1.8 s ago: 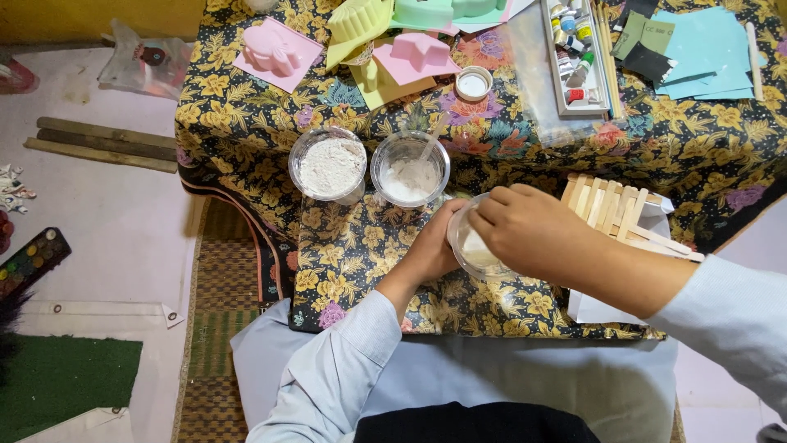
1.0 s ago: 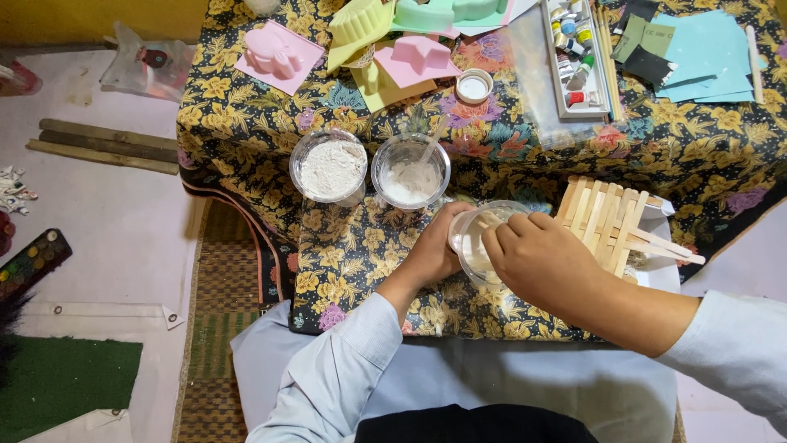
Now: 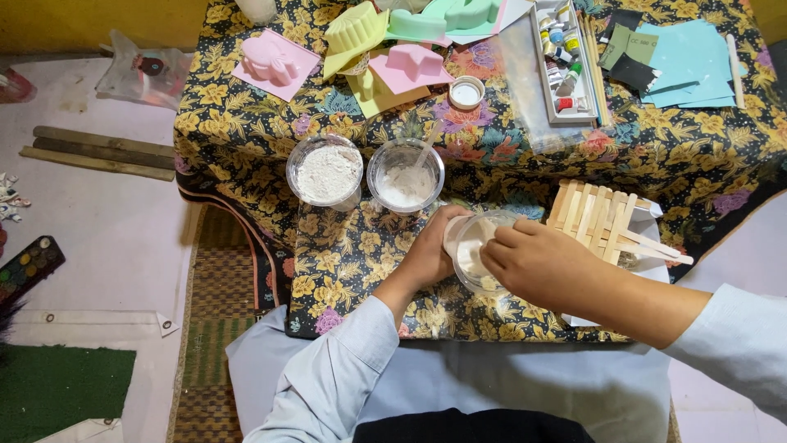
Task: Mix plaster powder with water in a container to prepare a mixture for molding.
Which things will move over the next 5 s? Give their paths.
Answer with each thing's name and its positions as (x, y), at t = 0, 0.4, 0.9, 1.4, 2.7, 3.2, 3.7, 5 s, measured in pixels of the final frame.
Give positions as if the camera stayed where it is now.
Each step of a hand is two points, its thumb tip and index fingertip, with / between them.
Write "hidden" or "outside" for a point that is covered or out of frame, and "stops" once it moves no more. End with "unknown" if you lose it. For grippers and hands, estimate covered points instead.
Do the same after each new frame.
clear plastic cup of wet plaster mixture: (484, 250) (486, 247) (489, 243) (487, 241) (497, 249) (492, 241) (490, 225) (486, 213)
wooden stirring stick: (474, 236) (480, 231) (488, 231) hidden (505, 259) (497, 248) (495, 237) (495, 225)
clear plastic spoon: (424, 154) (424, 154) (424, 154) (424, 154) (424, 154) (428, 166) (445, 156) (460, 136)
right hand: (508, 261)/(496, 258) (506, 256)/(498, 249) (512, 251)/(502, 246) (501, 245)/(492, 239) (465, 146)/(462, 103) (439, 140)/(432, 141) (489, 121)/(479, 131) (528, 102)/(513, 111)

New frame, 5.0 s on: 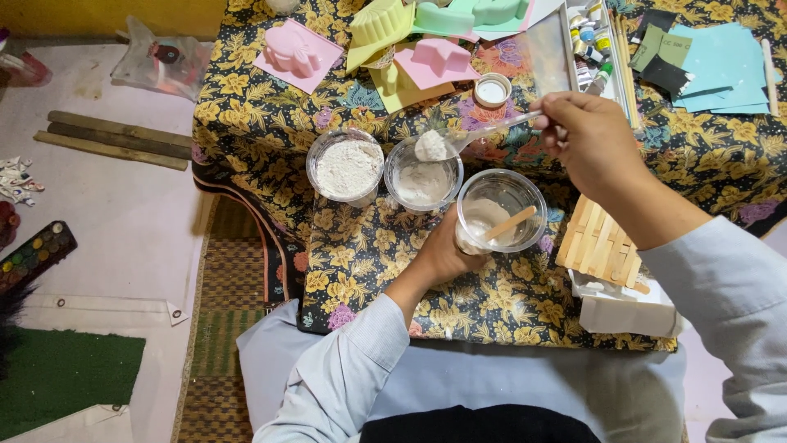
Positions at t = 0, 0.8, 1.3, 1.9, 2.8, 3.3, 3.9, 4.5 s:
clear plastic cup of wet plaster mixture: (500, 212) (494, 218) (491, 221) (488, 238) (488, 243) (492, 233) (495, 230) (501, 230)
wooden stirring stick: (509, 224) (513, 219) (506, 223) (497, 236) hidden hidden hidden hidden
clear plastic spoon: (477, 133) (526, 221) (518, 230) (396, 189) stops
left hand: (490, 259)/(479, 208) (494, 257)/(488, 211) (497, 256)/(483, 206) (499, 247)/(496, 212) (487, 258)/(472, 207) (486, 261)/(476, 207) (479, 262)/(478, 208) (483, 263)/(485, 210)
right hand: (549, 100)/(534, 109) (568, 231)/(561, 232) (574, 248)/(559, 243) (463, 179)/(461, 135) (505, 254)/(499, 252) (508, 235)/(504, 235) (508, 230)/(502, 228) (525, 240)/(514, 240)

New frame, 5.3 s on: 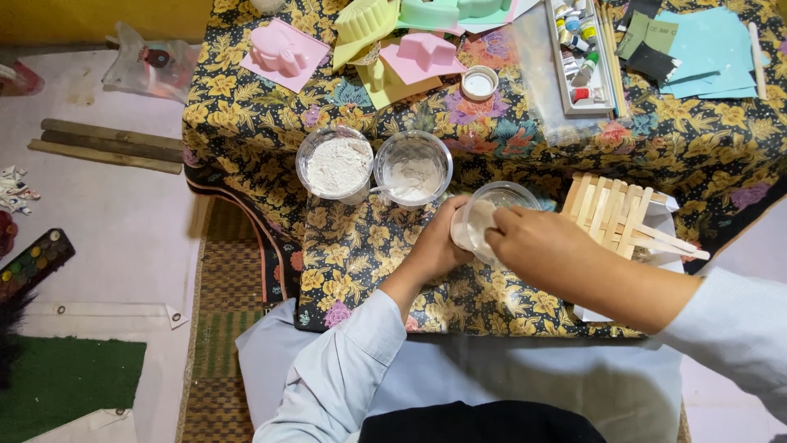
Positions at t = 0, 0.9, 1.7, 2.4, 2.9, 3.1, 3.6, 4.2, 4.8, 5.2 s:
clear plastic cup of wet plaster mixture: (497, 224) (491, 230) (489, 245) (483, 252) (486, 240) (487, 238) (489, 234) (489, 238) stops
wooden stirring stick: hidden hidden (469, 228) (464, 235) (470, 251) (469, 219) (472, 220) (475, 221) (467, 232) (464, 243)
right hand: (510, 238)/(502, 238) (502, 239)/(491, 239) (481, 235)/(485, 225) (477, 245)/(478, 246) (488, 248)/(484, 248) (492, 226)/(486, 224) (487, 220)/(485, 219) (489, 232)/(492, 231) (482, 249)/(479, 248) (488, 256)/(488, 259)

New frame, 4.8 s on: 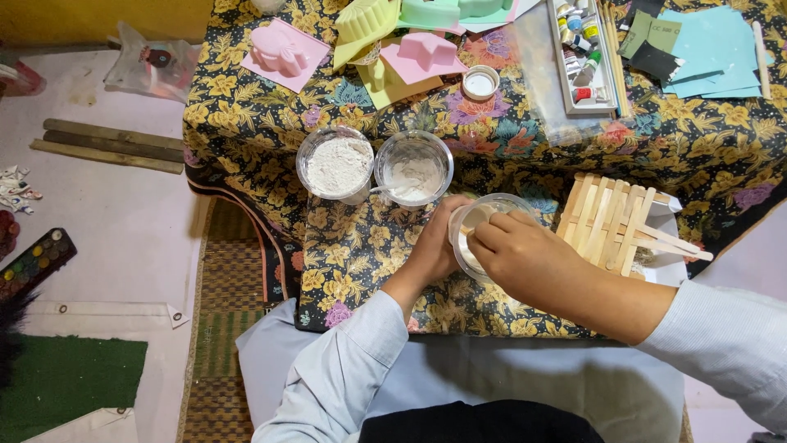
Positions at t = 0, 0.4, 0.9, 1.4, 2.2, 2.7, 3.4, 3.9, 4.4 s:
clear plastic cup of wet plaster mixture: (492, 237) (492, 240) (495, 244) (496, 239) (501, 240) (493, 251) stops
wooden stirring stick: (467, 230) (465, 241) (474, 232) (484, 222) (495, 251) (476, 230) (484, 226) (475, 236) (466, 246)
right hand: (482, 247)/(480, 246) (489, 255)/(489, 257) (508, 248)/(508, 252) (502, 237)/(502, 237) (518, 237)/(517, 231) (496, 247)/(492, 242) (498, 243)/(500, 237) (476, 252)/(475, 247) (482, 268)/(476, 261)

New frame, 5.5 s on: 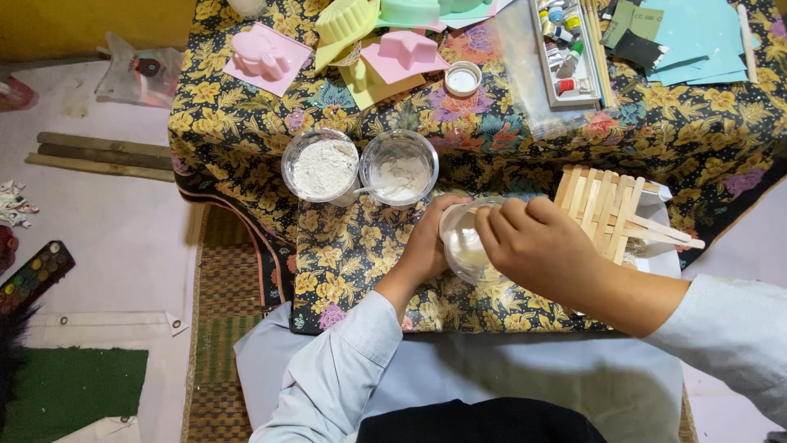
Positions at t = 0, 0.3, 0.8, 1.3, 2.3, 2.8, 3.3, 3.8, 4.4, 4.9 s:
clear plastic cup of wet plaster mixture: (482, 240) (489, 243) (492, 235) (498, 230) (498, 228) (495, 229) (497, 227) (497, 234) (492, 257) (498, 234)
wooden stirring stick: (473, 210) (471, 242) (482, 232) (492, 223) (485, 222) (481, 222) (493, 238) (503, 235) (498, 249) (500, 253)
right hand: (495, 223)/(492, 224) (497, 239)/(496, 239) (496, 224)/(493, 223) (508, 225)/(509, 223) (500, 229)/(505, 229) (496, 219)/(494, 220) (526, 234)/(516, 235) (540, 238)/(547, 244) (531, 258)/(540, 256) (507, 270)/(514, 230)

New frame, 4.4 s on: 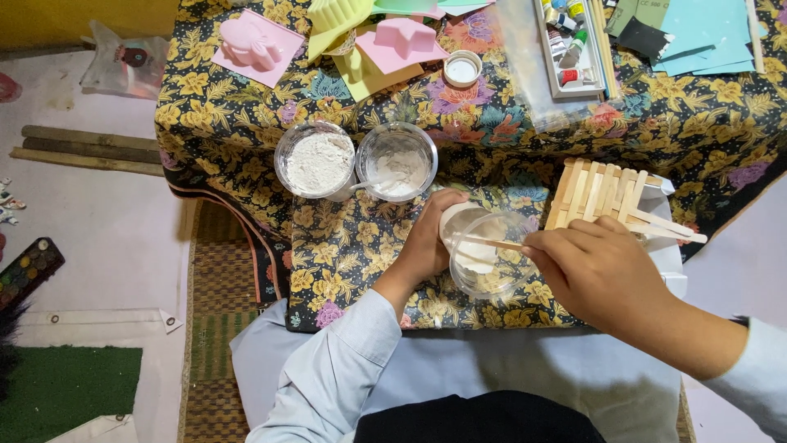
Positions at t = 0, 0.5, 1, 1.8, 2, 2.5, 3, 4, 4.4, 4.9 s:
clear plastic cup of wet plaster mixture: (488, 251) (494, 227) (482, 242) (503, 221) (499, 214) (486, 207) (491, 227) (486, 230) (484, 226) (485, 221)
wooden stirring stick: (494, 242) (496, 248) (488, 244) (511, 236) (504, 232) (493, 226) (497, 240) (467, 232) (482, 242) hidden
clear plastic spoon: (373, 182) (373, 182) (397, 166) (437, 139) (456, 118) (529, 182) (477, 132) (420, 187) stops
left hand: (479, 242)/(466, 198) (483, 255)/(469, 198) (475, 255)/(473, 206) (479, 255)/(471, 201) (480, 253)/(466, 197) (476, 251)/(466, 193) (468, 209)/(471, 198) (482, 253)/(470, 197) stops
right hand: (528, 252)/(537, 250) (504, 265)/(511, 223) (357, 199)/(358, 188) (477, 93)/(467, 107) (518, 72)/(504, 87) (587, 171)/(573, 177) (522, 108)/(509, 113) (508, 226)/(494, 218) (509, 233)/(496, 230) (502, 224)/(489, 218)

